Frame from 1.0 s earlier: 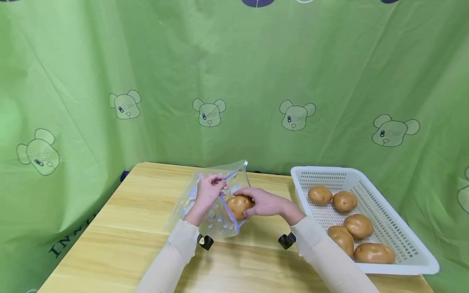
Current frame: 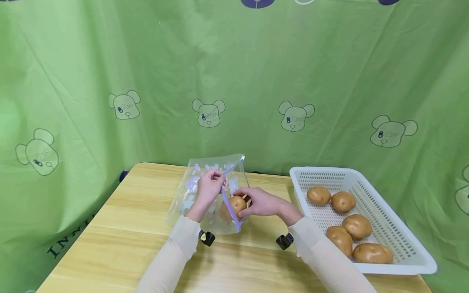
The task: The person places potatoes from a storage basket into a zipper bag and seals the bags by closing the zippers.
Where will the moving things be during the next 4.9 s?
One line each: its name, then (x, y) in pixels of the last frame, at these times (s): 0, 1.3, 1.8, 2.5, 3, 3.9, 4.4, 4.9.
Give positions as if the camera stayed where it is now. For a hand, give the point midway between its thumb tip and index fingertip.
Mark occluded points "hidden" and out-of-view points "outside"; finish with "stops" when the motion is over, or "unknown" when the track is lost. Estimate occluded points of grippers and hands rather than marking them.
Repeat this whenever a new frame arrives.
brown potato: (233, 208) (227, 210) (223, 216) stops
right hand: (246, 204) (250, 202) (284, 182) (319, 181) (323, 186) (323, 189) stops

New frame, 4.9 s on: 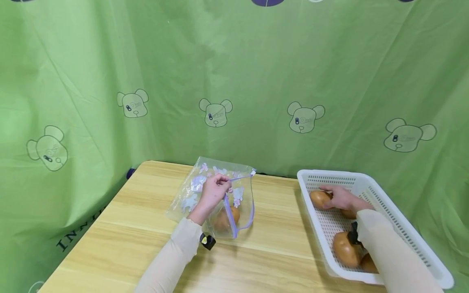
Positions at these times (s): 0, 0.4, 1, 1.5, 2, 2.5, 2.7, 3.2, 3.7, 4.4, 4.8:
brown potato: (321, 199) (320, 200) (321, 202) (325, 196) (327, 193) (318, 193) (315, 193) (306, 195) (297, 197) (284, 199) (277, 200)
right hand: (329, 196) (328, 197) (329, 201) (333, 196) (335, 193) (326, 191) (322, 192) (312, 195) (304, 197) (291, 197) (284, 196)

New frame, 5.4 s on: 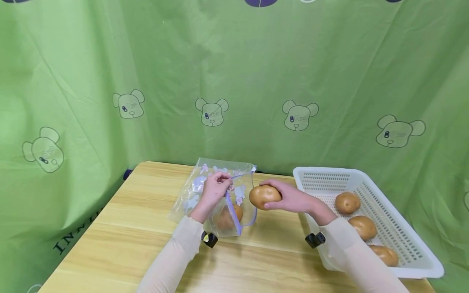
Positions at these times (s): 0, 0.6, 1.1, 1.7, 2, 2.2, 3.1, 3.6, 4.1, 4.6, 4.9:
brown potato: (265, 197) (258, 198) (254, 199) (251, 200) (250, 199) (249, 199) (246, 201) (244, 203) (236, 212) (230, 214) (230, 214)
right hand: (272, 194) (267, 195) (264, 195) (263, 196) (262, 195) (261, 195) (258, 199) (254, 200) (255, 202) (258, 200) (268, 195)

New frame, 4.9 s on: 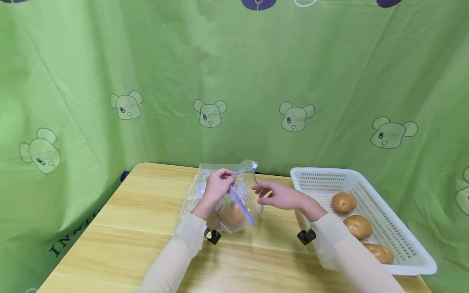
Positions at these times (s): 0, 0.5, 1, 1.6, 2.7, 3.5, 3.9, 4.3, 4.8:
large brown potato: (339, 241) (339, 241) (339, 241) (339, 241) (339, 241) (337, 242) (337, 242) (341, 237) (340, 225)
right hand: (266, 194) (298, 193) (321, 204) (337, 215) (343, 231) (341, 235) (341, 235) (346, 231) (346, 220)

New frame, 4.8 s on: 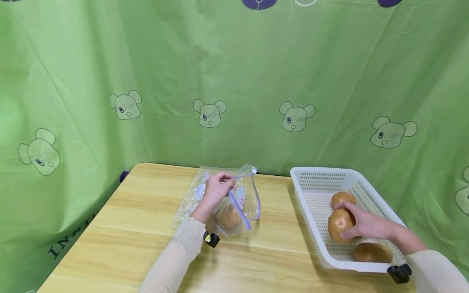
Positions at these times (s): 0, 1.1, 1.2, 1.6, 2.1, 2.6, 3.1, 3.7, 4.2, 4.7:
large brown potato: (341, 225) (318, 205) (313, 202) (295, 197) (276, 195) (263, 199) (257, 198) (250, 196) (246, 196) (244, 197)
right hand: (346, 220) (322, 201) (318, 200) (300, 195) (283, 191) (272, 194) (266, 194) (261, 193) (256, 193) (255, 194)

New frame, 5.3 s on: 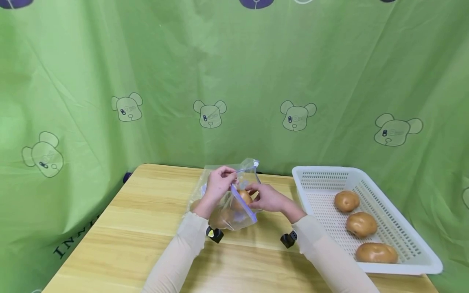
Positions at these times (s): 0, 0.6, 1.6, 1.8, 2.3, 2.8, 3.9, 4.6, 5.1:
small round brown potato: (347, 202) (347, 202) (347, 202) (347, 202) (347, 202) (347, 202) (338, 204) (328, 206) (326, 202)
right hand: (258, 198) (274, 189) (332, 184) (337, 187) (346, 190) (351, 193) (348, 201) (337, 203) (334, 201)

